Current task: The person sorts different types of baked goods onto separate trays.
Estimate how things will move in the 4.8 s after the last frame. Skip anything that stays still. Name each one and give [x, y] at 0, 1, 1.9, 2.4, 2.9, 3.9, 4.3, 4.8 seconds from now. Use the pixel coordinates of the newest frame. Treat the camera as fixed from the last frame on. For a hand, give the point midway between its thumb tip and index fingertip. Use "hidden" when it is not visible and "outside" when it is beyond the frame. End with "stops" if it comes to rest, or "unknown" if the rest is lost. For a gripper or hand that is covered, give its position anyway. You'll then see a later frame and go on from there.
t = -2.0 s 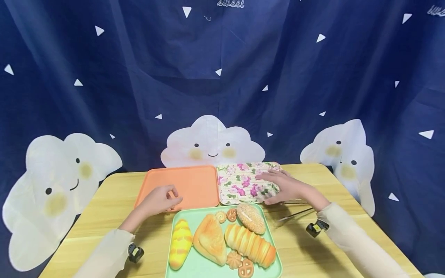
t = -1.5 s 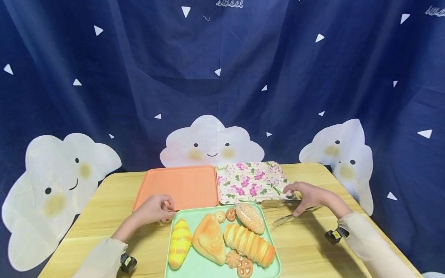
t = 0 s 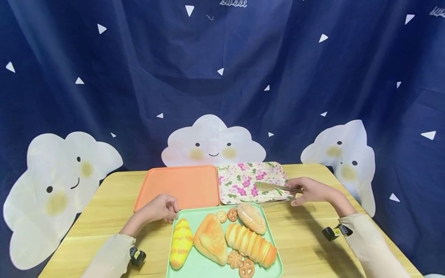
metal tongs: [281, 192] [273, 196] [271, 204] [270, 201] [273, 182] [249, 167] [245, 170] [243, 171]
oval sesame bun: [252, 219] [252, 219] [252, 218] [251, 216] [250, 191] [233, 168] [229, 171] [228, 172]
right hand: [289, 201] [284, 202] [281, 208] [280, 199] [283, 181] [256, 174] [251, 178] [249, 178]

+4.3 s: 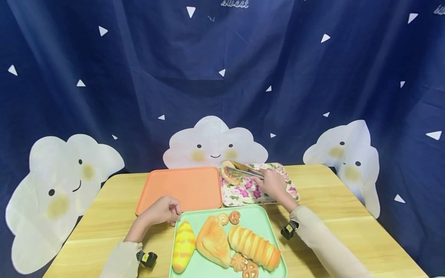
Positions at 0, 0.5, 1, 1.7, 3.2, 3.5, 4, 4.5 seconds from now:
metal tongs: [248, 171] [245, 172] [249, 172] [253, 180] [261, 215] [261, 212] [268, 185] [275, 160]
long ridged bread roll: [254, 247] [254, 247] [254, 247] [254, 247] [254, 247] [254, 243] [250, 209] [253, 172]
right hand: [254, 179] [251, 179] [255, 177] [263, 182] [272, 216] [272, 211] [279, 186] [287, 165]

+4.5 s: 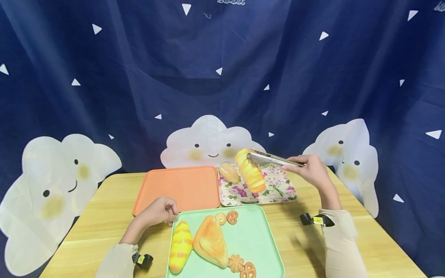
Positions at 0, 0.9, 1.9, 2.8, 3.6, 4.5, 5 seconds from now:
metal tongs: [273, 159] [268, 160] [264, 165] [267, 165] [263, 167] [262, 166] [247, 172]
right hand: [284, 164] [278, 166] [272, 170] [274, 172] [270, 173] [270, 172] [255, 176]

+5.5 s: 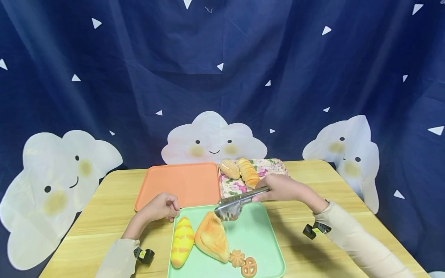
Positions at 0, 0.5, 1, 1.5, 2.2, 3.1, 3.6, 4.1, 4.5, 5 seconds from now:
metal tongs: [241, 201] [240, 212] [238, 215] [240, 213] [244, 198] [264, 162] [281, 155] [295, 157] [300, 162] [297, 166]
triangular pastry: [212, 238] [212, 238] [211, 236] [211, 235] [210, 214] [225, 163] [247, 153] [265, 155] [272, 161] [271, 166]
right hand: [256, 202] [258, 212] [257, 214] [255, 215] [255, 200] [274, 167] [290, 160] [306, 163] [309, 168] [308, 173]

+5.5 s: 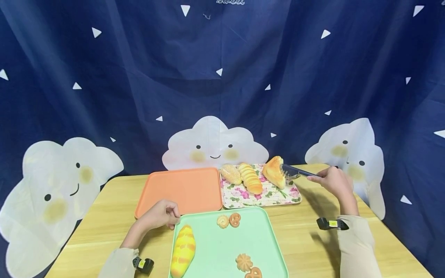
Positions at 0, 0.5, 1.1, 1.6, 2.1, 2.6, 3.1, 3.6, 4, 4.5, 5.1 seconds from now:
metal tongs: [300, 172] [300, 174] [298, 171] [291, 163] [268, 164] [241, 179] [215, 206] [201, 221] [197, 224] [198, 223] [207, 220]
yellow striped bread: [183, 251] [183, 251] [183, 251] [183, 251] [183, 251] [183, 251] [183, 251] [183, 251] [183, 251] [183, 251] [189, 242]
right hand: [310, 179] [315, 184] [313, 182] [301, 171] [279, 171] [252, 179] [223, 201] [210, 211] [204, 214] [204, 214] [216, 210]

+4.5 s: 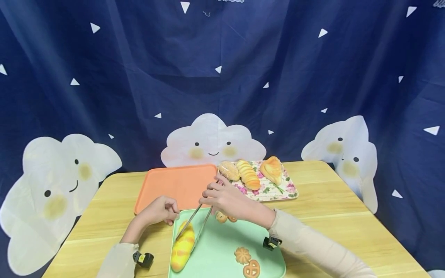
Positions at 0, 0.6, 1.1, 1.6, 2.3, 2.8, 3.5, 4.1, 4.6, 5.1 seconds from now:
metal tongs: [198, 218] [207, 215] [230, 194] [261, 170] [289, 169] [296, 169] [298, 177] [295, 179] [291, 182] [285, 178]
yellow striped bread: [183, 246] [188, 237] [205, 213] [238, 180] [260, 174] [268, 175] [274, 185] [273, 188] stops
right hand: [203, 209] [216, 206] [239, 188] [270, 165] [297, 165] [303, 169] [307, 175] [302, 177] [298, 179] [293, 177]

